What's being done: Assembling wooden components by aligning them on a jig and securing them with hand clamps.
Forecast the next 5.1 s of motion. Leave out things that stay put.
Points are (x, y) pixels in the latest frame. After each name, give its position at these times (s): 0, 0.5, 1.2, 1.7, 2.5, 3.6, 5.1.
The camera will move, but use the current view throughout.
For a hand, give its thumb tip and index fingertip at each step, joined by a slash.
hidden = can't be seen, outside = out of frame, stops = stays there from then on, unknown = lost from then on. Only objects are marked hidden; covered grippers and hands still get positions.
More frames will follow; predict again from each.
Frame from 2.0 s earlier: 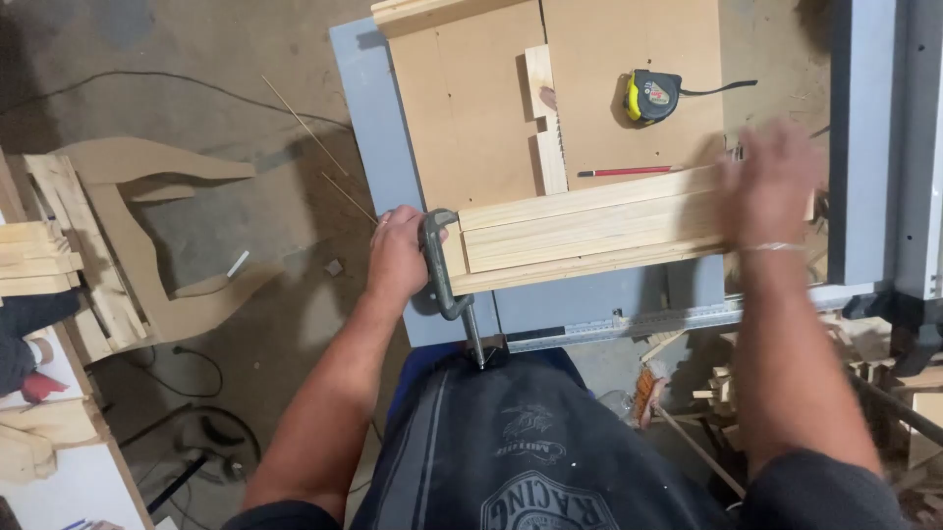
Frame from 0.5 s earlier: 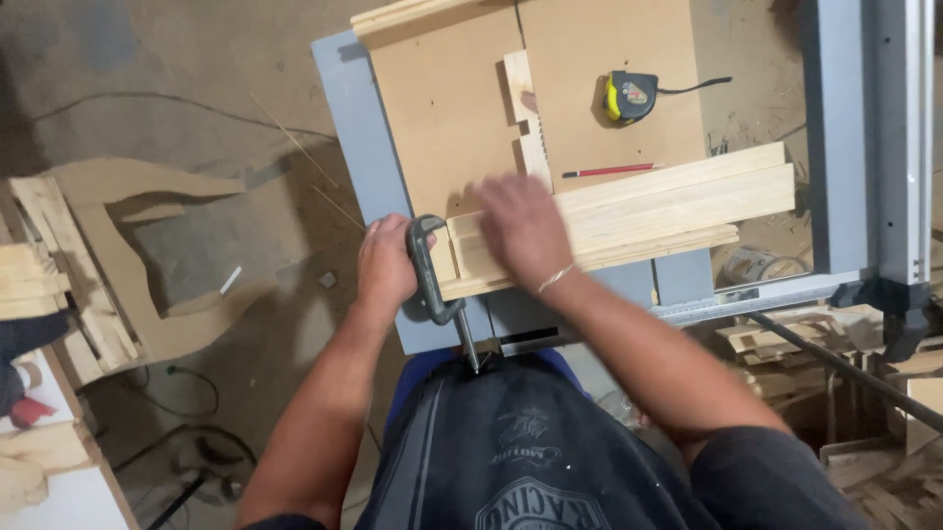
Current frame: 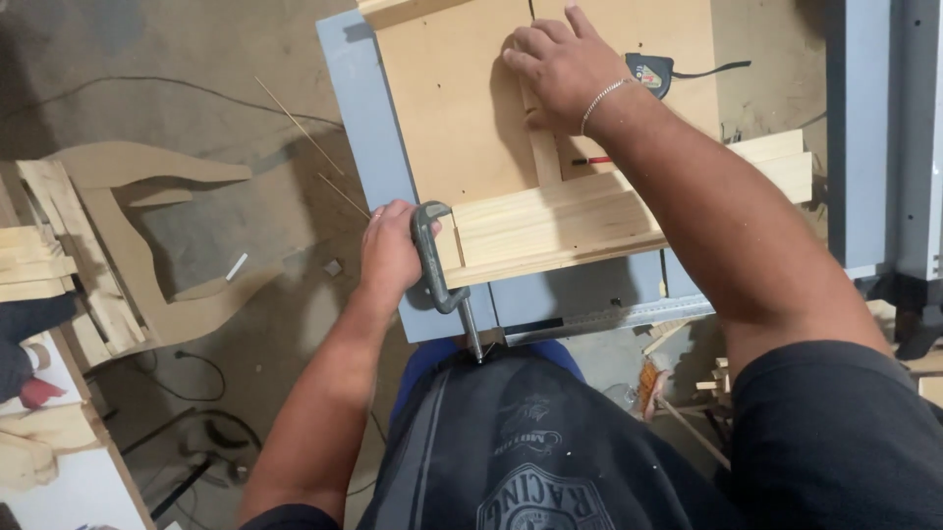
left hand: (433, 222)/(432, 220) (432, 223)/(433, 219) (437, 224)/(435, 219) (436, 223)/(437, 214) (434, 222)/(431, 218) (426, 224)/(436, 225) (458, 229)/(453, 189)
right hand: (527, 129)/(506, 55) (528, 127)/(507, 57) (526, 129)/(499, 58) (537, 129)/(516, 63) (726, 124)/(733, 113) (551, 239)/(544, 207) (481, 345)/(490, 338)

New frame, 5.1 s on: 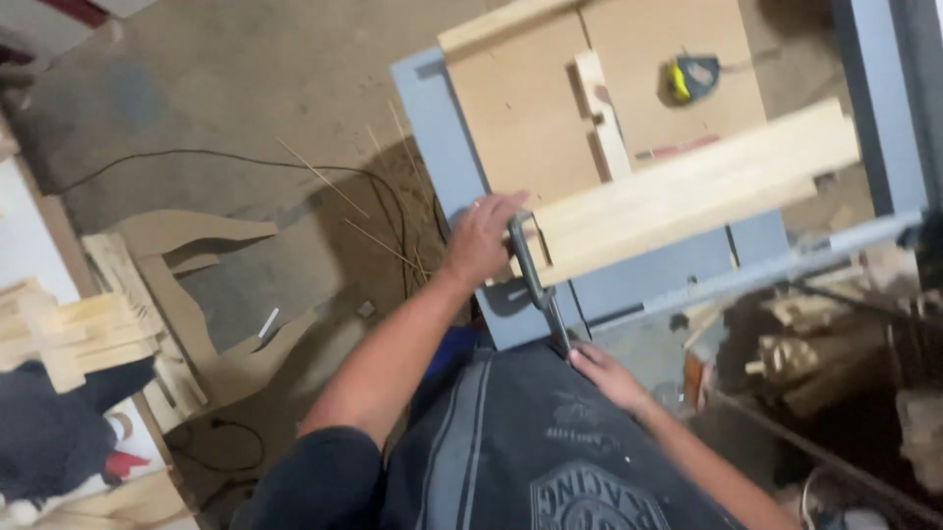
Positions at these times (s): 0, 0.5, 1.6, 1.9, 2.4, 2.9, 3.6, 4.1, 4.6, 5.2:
gray metal C-clamp: (526, 265) (511, 266) (509, 262) (503, 264) (482, 281) (503, 352) (637, 374) (664, 384) (755, 458) outside
small flat square wood block: (533, 247) (533, 247) (533, 247) (533, 247) (533, 247) (533, 247) (519, 256) (518, 273) (635, 364) (768, 482)
left hand: (535, 234)/(528, 197) (520, 227)/(518, 216) (528, 230)/(517, 209) (524, 229)/(516, 213) (507, 230)/(496, 212) (487, 291)/(480, 285) (508, 286)/(504, 246) (486, 279)/(517, 253) (615, 342)/(595, 345) (734, 455)/(719, 451)
right hand: (565, 344)/(564, 341) (563, 364)/(565, 343) (588, 364)/(607, 343) (572, 353)/(576, 327) (591, 380)/(586, 348) (607, 417)/(657, 342) (635, 399)/(638, 363) (651, 401)/(653, 373) (735, 462)/(730, 436) outside

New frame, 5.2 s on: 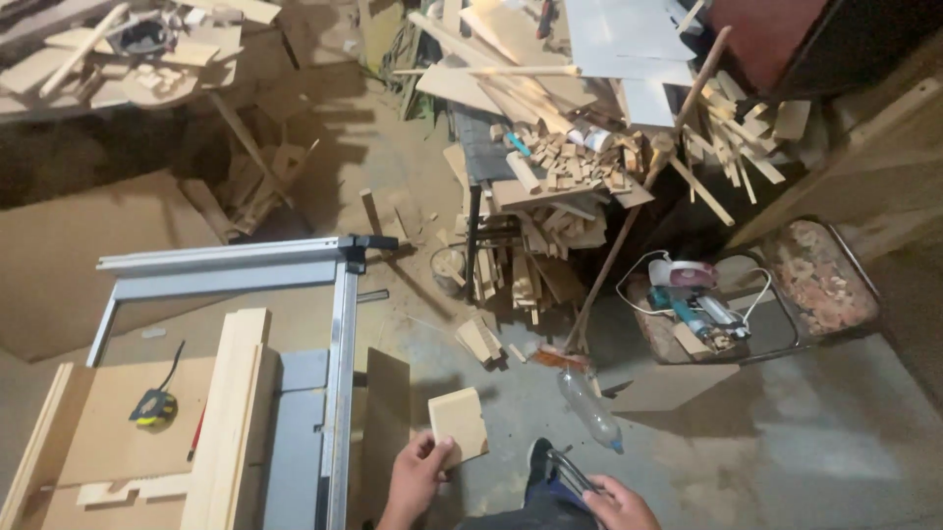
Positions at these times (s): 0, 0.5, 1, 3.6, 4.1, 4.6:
gray metal C-clamp: (575, 476) (676, 374) (680, 383) hidden hidden hidden
small flat square wood block: (458, 424) (543, 249) (552, 140) (571, 144) stops
thick grooved wood block: hidden hidden hidden (783, 168) (680, 222) (658, 199)
left hand: (447, 438)/(450, 446) (525, 259)/(522, 263) (543, 150)/(524, 148) unknown
right hand: (585, 481)/(583, 479) (687, 381)/(679, 383) (684, 392)/(682, 390) (806, 168)/(785, 162) (687, 253)/(692, 228) (676, 200)/(648, 194)

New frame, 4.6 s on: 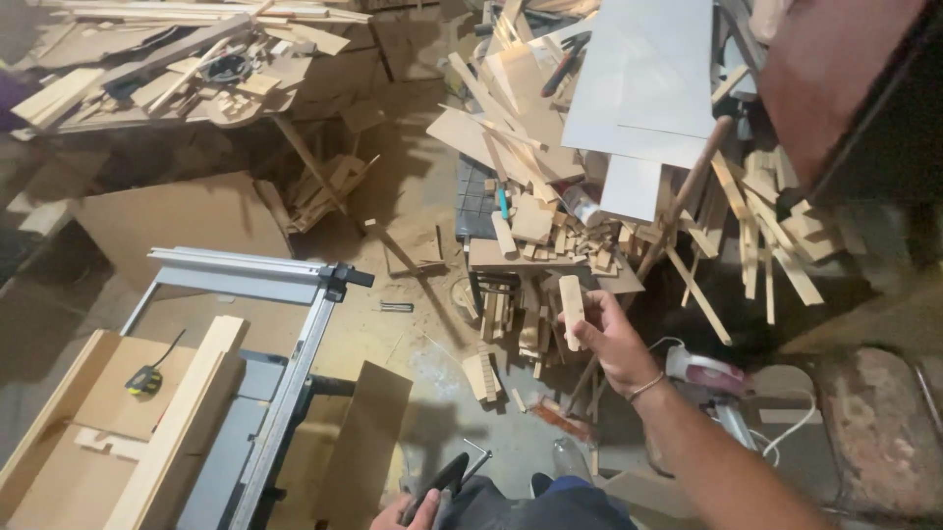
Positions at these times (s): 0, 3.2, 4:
thick grooved wood block: (572, 312) outside outside
right hand: (576, 323)/(575, 300) outside outside

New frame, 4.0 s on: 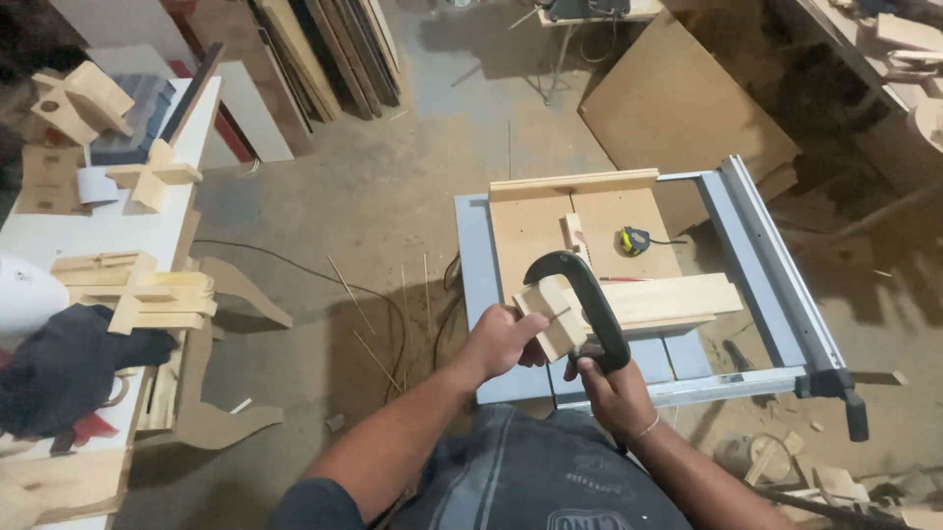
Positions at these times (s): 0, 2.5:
gray metal C-clamp: (592, 302) outside
left hand: (543, 319)/(550, 338) outside
right hand: (580, 355)/(574, 380) outside

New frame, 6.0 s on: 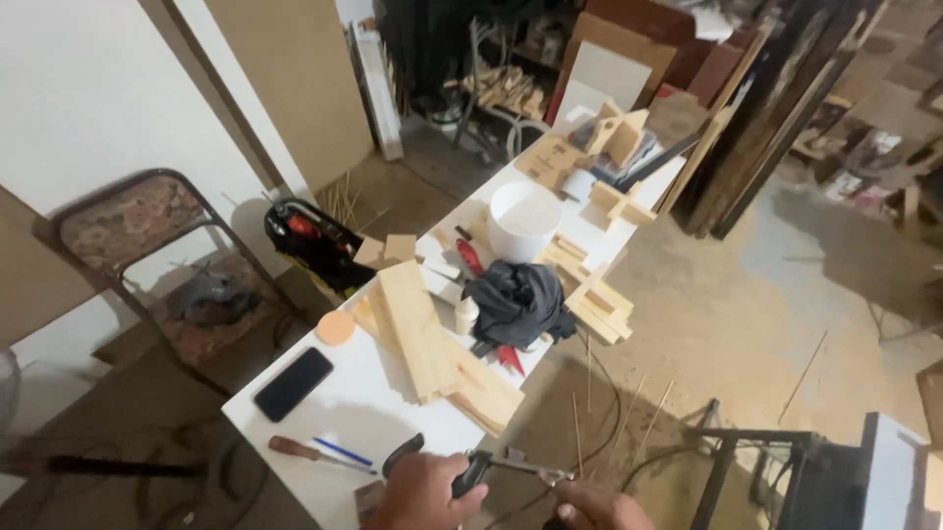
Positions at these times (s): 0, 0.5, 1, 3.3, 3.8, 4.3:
gray metal C-clamp: (449, 471) (425, 440) (406, 419) hidden hidden hidden
left hand: (486, 487)/(452, 486) (454, 457)/(426, 453) (440, 437)/(413, 437) unknown
right hand: (561, 505)/(545, 485) (552, 444)/(535, 510) (491, 477)/(480, 471) (612, 501)/(602, 501) unknown

